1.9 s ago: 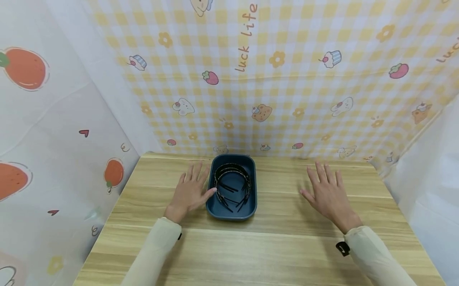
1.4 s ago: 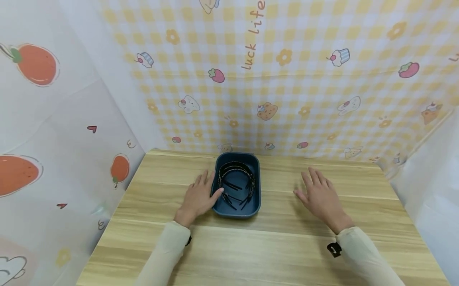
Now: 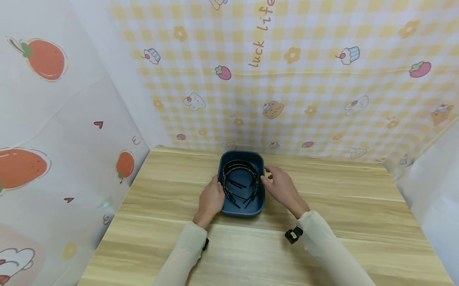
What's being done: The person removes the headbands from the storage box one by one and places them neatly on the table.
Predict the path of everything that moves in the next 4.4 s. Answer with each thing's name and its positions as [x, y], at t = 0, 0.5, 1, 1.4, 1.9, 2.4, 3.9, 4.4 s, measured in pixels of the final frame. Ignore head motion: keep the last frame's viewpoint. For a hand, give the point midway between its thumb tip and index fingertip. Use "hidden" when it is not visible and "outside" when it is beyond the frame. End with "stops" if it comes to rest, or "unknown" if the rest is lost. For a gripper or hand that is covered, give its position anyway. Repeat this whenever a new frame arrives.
black plain headband: hidden hidden hidden hidden [238, 181] [238, 181] [244, 168] [261, 167]
right hand: [260, 172] [255, 171] [252, 170] [250, 172] [248, 175] [246, 176] [259, 172] [272, 172]

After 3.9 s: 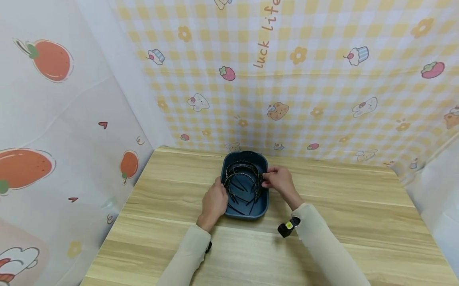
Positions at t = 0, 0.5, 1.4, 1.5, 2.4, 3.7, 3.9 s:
black plain headband: [247, 170] [265, 169] [278, 170] [279, 170] [285, 173] [285, 180] [285, 181]
right hand: [263, 174] [276, 174] [290, 175] [291, 175] [299, 179] [297, 185] [297, 186]

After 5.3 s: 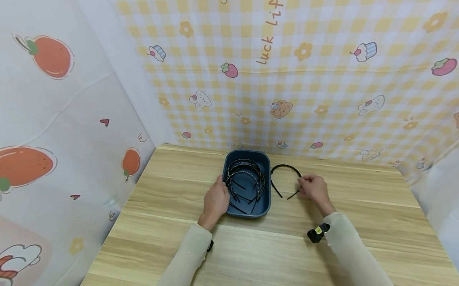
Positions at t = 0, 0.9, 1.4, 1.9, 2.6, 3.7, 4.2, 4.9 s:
right hand: [298, 180] [264, 173] [251, 179] [249, 179] [247, 186] [255, 182] [256, 182] [264, 179]

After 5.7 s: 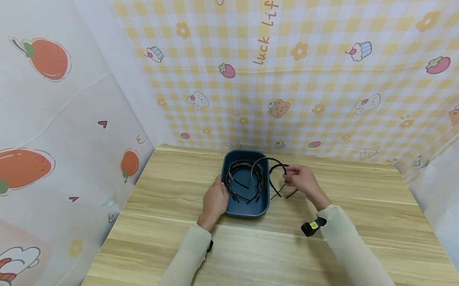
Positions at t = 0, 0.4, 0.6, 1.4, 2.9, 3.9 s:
black wavy headband: [269, 176] [279, 175] [284, 176] [302, 180] [320, 185] [319, 184]
right hand: [284, 172] [294, 173] [298, 174] [318, 179] [334, 184] [335, 183]

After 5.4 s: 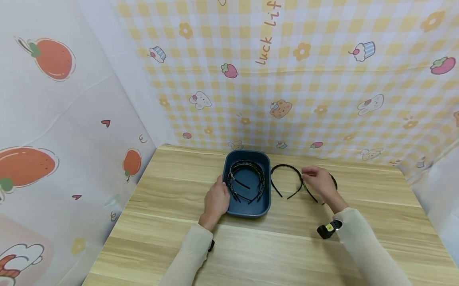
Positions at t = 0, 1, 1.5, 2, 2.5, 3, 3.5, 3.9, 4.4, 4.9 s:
right hand: [301, 173] [267, 167] [259, 166] [253, 166] [250, 166] [247, 169] [249, 170] [250, 173] [254, 172] [256, 169]

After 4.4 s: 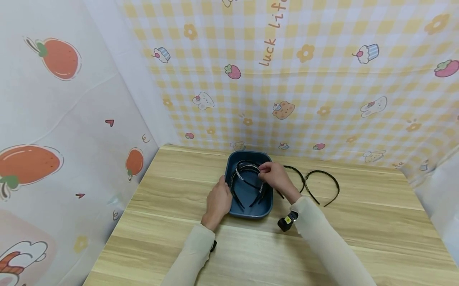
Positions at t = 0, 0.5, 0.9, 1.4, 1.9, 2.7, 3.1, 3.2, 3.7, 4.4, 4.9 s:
black toothed headband: [250, 177] [252, 177] [252, 175] [254, 171] [256, 168] [271, 175] [279, 176] [281, 176] [292, 179] [313, 180] [328, 182]
right hand: [256, 173] [258, 170] [260, 167] [265, 164] [270, 162] [285, 163] [292, 163] [294, 164] [306, 167] [328, 169] [343, 174]

